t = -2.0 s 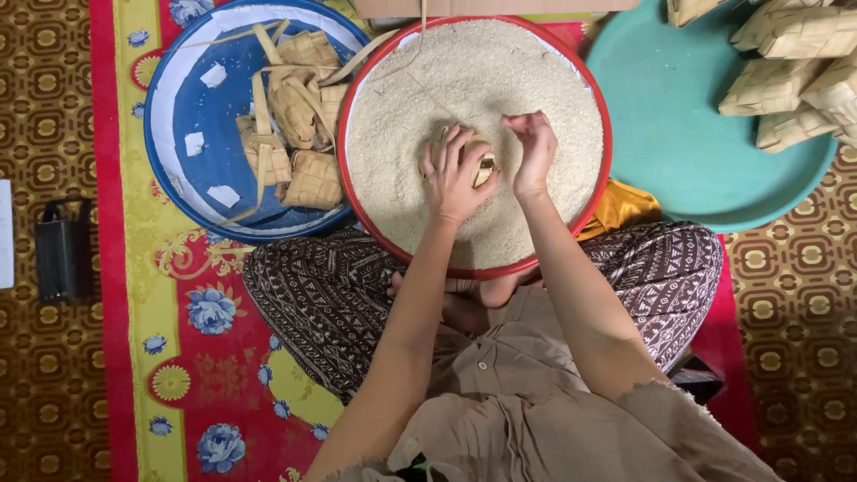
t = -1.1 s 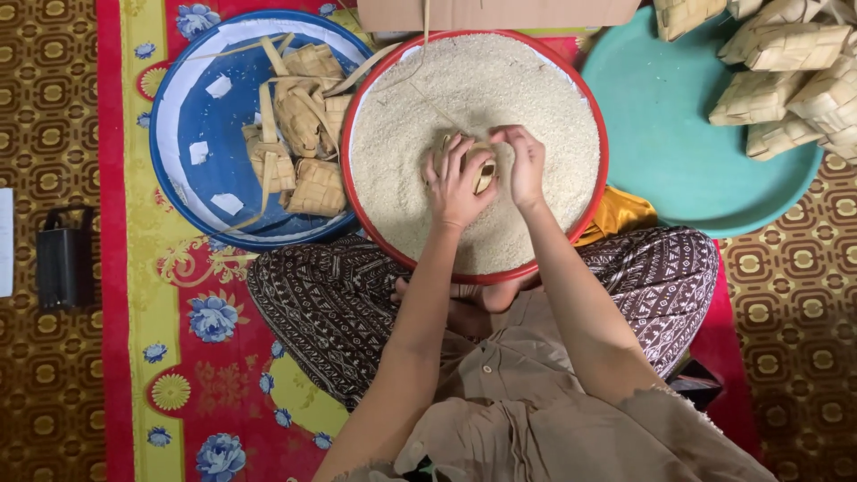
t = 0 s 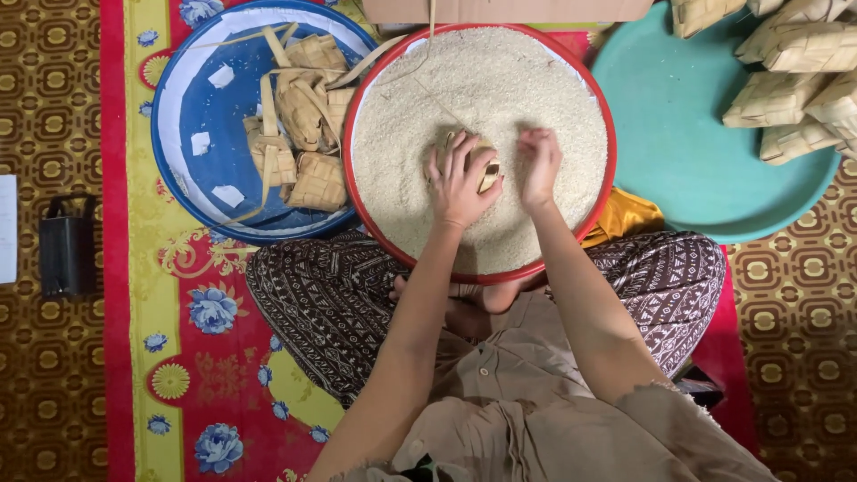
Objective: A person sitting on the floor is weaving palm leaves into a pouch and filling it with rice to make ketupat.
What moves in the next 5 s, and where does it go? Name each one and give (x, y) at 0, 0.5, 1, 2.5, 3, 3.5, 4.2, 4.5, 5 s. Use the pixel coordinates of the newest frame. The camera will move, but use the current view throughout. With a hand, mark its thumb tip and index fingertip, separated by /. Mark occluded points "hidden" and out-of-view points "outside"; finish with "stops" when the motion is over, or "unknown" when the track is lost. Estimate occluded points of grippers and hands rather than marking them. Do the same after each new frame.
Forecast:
left hand: (501, 174)/(493, 153) (501, 175)/(496, 151) (502, 173)/(496, 151) (503, 172)/(492, 150) (507, 170)/(493, 147) (503, 172)/(494, 146) (508, 165)/(496, 140) (501, 158)/(491, 135) (498, 175)/(490, 150)
right hand: (535, 128)/(525, 134) (552, 128)/(536, 138) (532, 127)/(510, 128) (553, 127)/(525, 143) (555, 131)/(542, 134) (538, 118)/(511, 125) (534, 101)/(508, 111) (520, 115)/(517, 115) (520, 117)/(498, 130)

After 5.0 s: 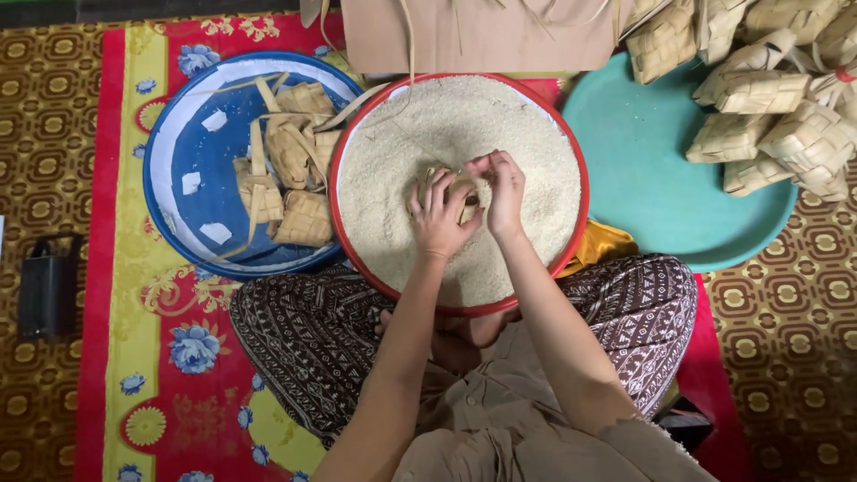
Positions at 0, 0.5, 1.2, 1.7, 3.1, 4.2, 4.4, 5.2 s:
right hand: (497, 154)/(477, 166) (534, 172)/(518, 172) (515, 169)/(508, 167) (515, 151)/(495, 159) (511, 170)/(504, 174) (526, 169)/(513, 171) (527, 163)/(514, 168) (529, 171)/(519, 175)

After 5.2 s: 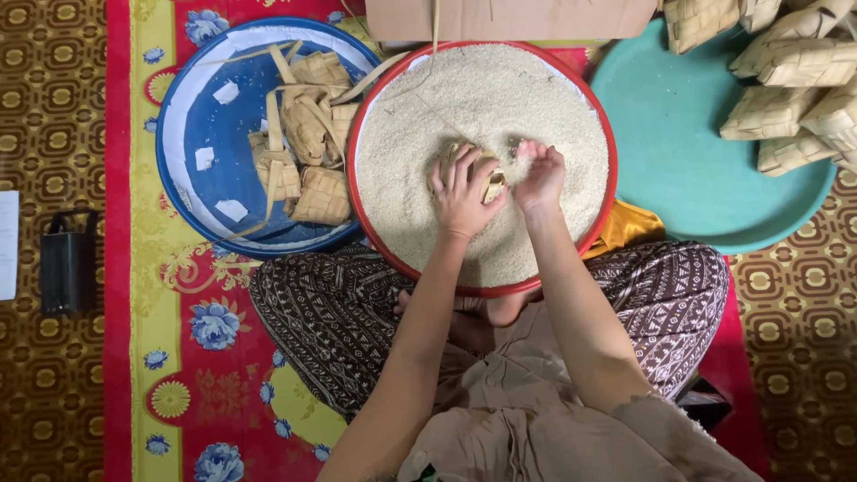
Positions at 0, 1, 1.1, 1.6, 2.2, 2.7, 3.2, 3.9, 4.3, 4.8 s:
right hand: (553, 144)/(542, 148) (555, 142)/(546, 147) (556, 134)/(543, 142) (534, 132)/(525, 133) (523, 127)/(502, 146) (552, 145)/(541, 145) (522, 119)/(493, 136) (541, 125)/(515, 130) (531, 141)/(519, 137) (537, 126)/(514, 133)

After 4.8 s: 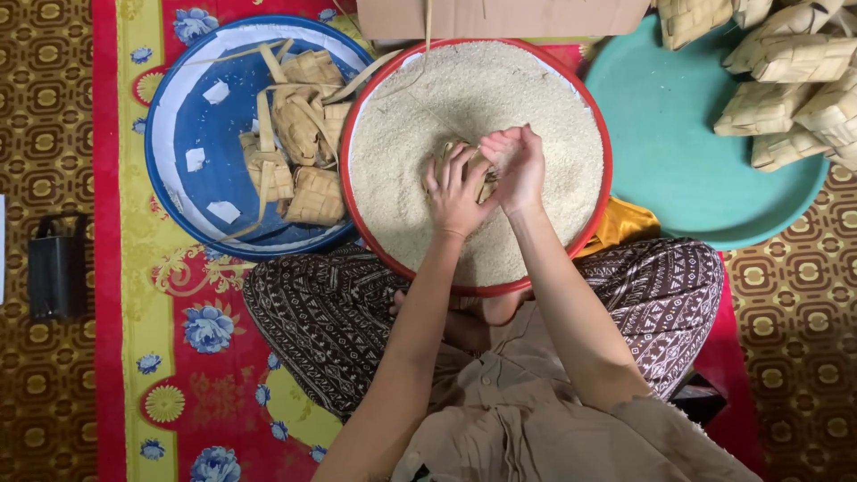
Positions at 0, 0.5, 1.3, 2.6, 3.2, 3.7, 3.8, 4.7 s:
left hand: (503, 180)/(490, 161) (500, 183)/(492, 160) (498, 181)/(492, 158) (496, 182)/(492, 157) (502, 184)/(498, 162) (482, 169)/(485, 162) (483, 168)/(486, 162) (498, 182)/(491, 152)
right hand: (530, 124)/(507, 130) (537, 142)/(524, 138) (526, 131)/(502, 129) (534, 124)/(514, 134) (537, 143)/(525, 143) (519, 130)/(501, 135) (522, 131)/(505, 138) (515, 129)/(493, 143)

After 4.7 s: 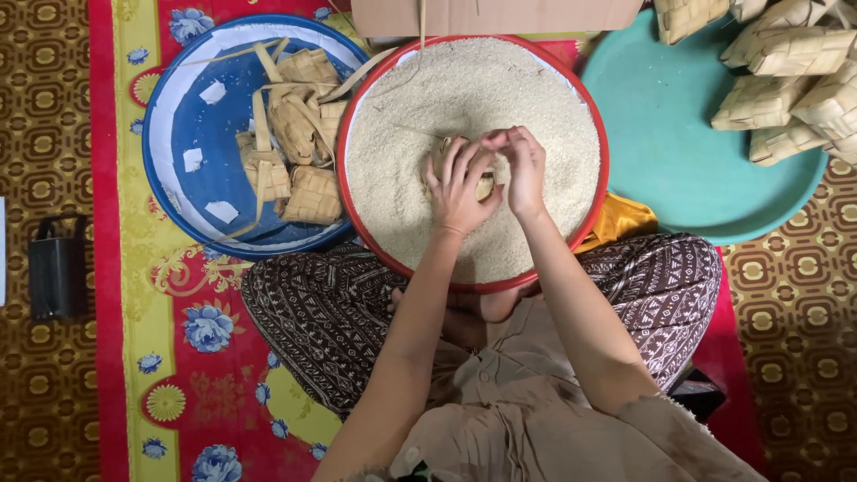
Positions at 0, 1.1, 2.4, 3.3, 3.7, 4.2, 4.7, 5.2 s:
left hand: (499, 181)/(491, 152) (500, 179)/(494, 149) (502, 182)/(470, 135) (503, 181)/(470, 134) (503, 181)/(473, 133) (498, 178)/(478, 143) (501, 178)/(479, 140) (500, 177)/(490, 151)
right hand: (515, 128)/(493, 142) (543, 129)/(530, 131) (473, 149)/(481, 143) (484, 147)/(490, 134) (493, 168)/(483, 145) (498, 168)/(498, 149) (494, 167)/(491, 152) (494, 151)/(480, 144)

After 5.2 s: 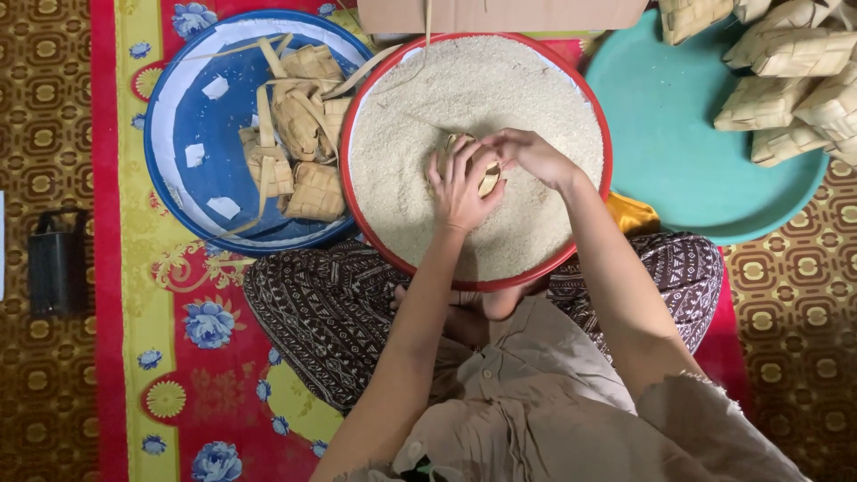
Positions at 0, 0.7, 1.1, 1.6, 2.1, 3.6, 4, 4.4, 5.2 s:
right hand: (498, 150)/(485, 143) (488, 138)/(492, 155) (485, 137)/(498, 154) (490, 129)/(488, 133) (502, 138)/(497, 137) (501, 168)/(501, 162) (502, 170)/(502, 171) (540, 146)/(534, 145) (528, 119)/(505, 135)

